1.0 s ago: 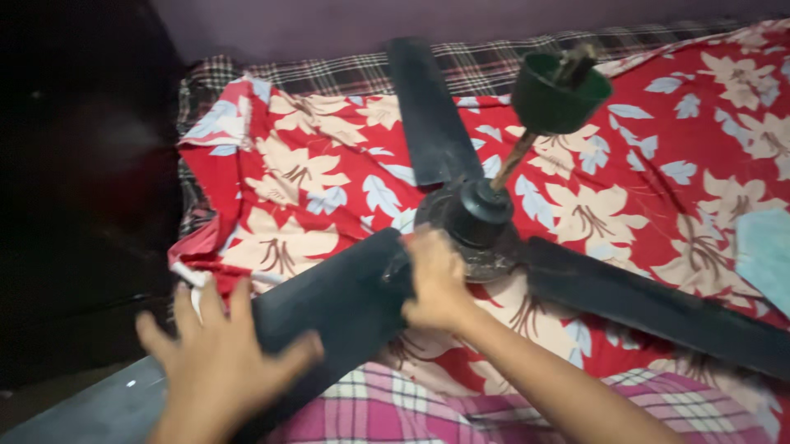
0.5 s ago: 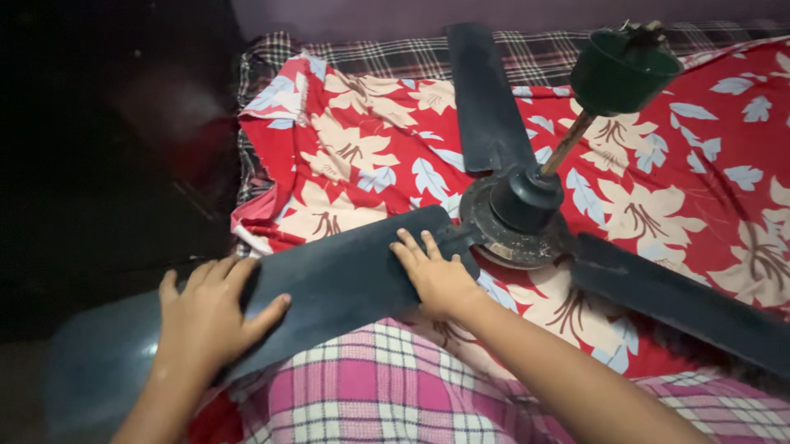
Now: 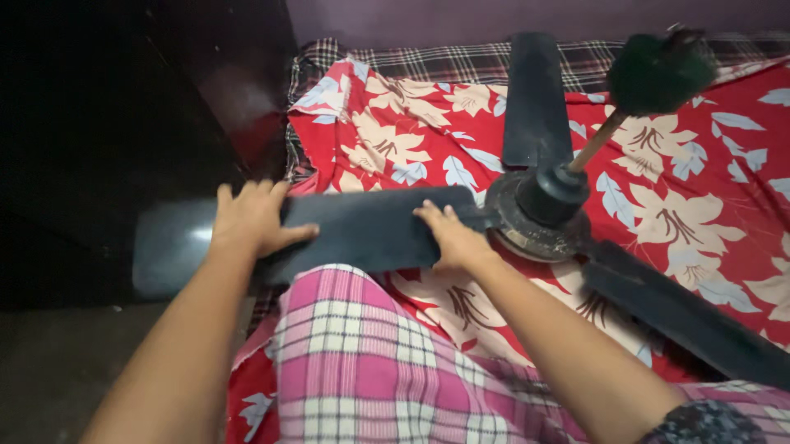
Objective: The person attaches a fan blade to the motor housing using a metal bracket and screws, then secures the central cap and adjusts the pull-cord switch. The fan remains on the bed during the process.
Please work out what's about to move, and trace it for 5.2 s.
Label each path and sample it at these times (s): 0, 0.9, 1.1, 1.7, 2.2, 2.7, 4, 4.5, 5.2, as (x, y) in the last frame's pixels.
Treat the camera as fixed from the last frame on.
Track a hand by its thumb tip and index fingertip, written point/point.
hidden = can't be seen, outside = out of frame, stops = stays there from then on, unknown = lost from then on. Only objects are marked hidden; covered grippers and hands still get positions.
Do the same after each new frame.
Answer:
left hand: (313, 237)/(284, 195) (491, 274)/(469, 212) (490, 291)/(465, 212) (559, 261)/(487, 209) (559, 261)/(488, 207) (547, 265)/(491, 208) (452, 255)/(434, 237) (451, 254)/(431, 235) (448, 247)/(433, 235)
right hand: (435, 279)/(417, 214) (556, 284)/(609, 235) (567, 298)/(616, 248) (580, 239)/(586, 231) (582, 243)/(587, 240) (572, 237)/(582, 236) (481, 257)/(489, 243) (482, 234)/(483, 226) (485, 230)/(487, 229)

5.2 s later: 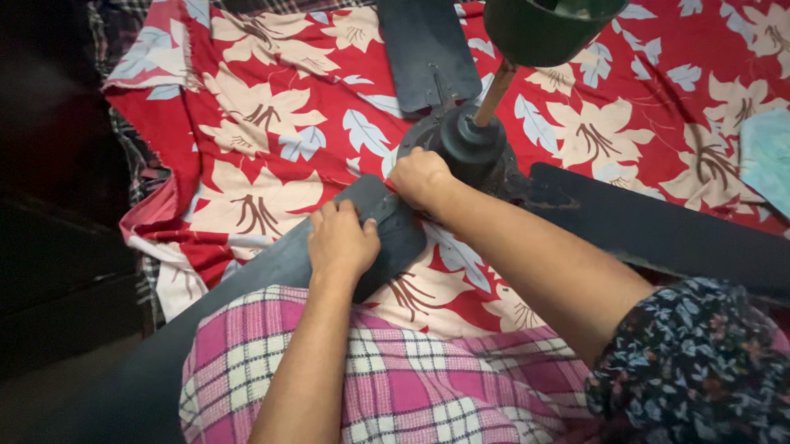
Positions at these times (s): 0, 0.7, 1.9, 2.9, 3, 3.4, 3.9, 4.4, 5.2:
dark three-blade ceiling fan: (467, 148) (466, 149) (468, 149) (531, 191) stops
left hand: (372, 224)/(352, 212) (377, 230)/(347, 211) (376, 226)/(344, 204) (496, 253)/(484, 224) (517, 243)/(510, 215) (511, 222)/(502, 194) (448, 221)/(434, 194) (449, 221)/(435, 198) (518, 146)/(500, 124)
right hand: (408, 186)/(410, 182) (407, 191)/(411, 181) (421, 200)/(422, 198) (558, 287)/(527, 272) (582, 284)/(547, 267) (595, 261)/(561, 245) (510, 253)/(493, 238) (525, 254)/(503, 233) (702, 176)/(658, 152)

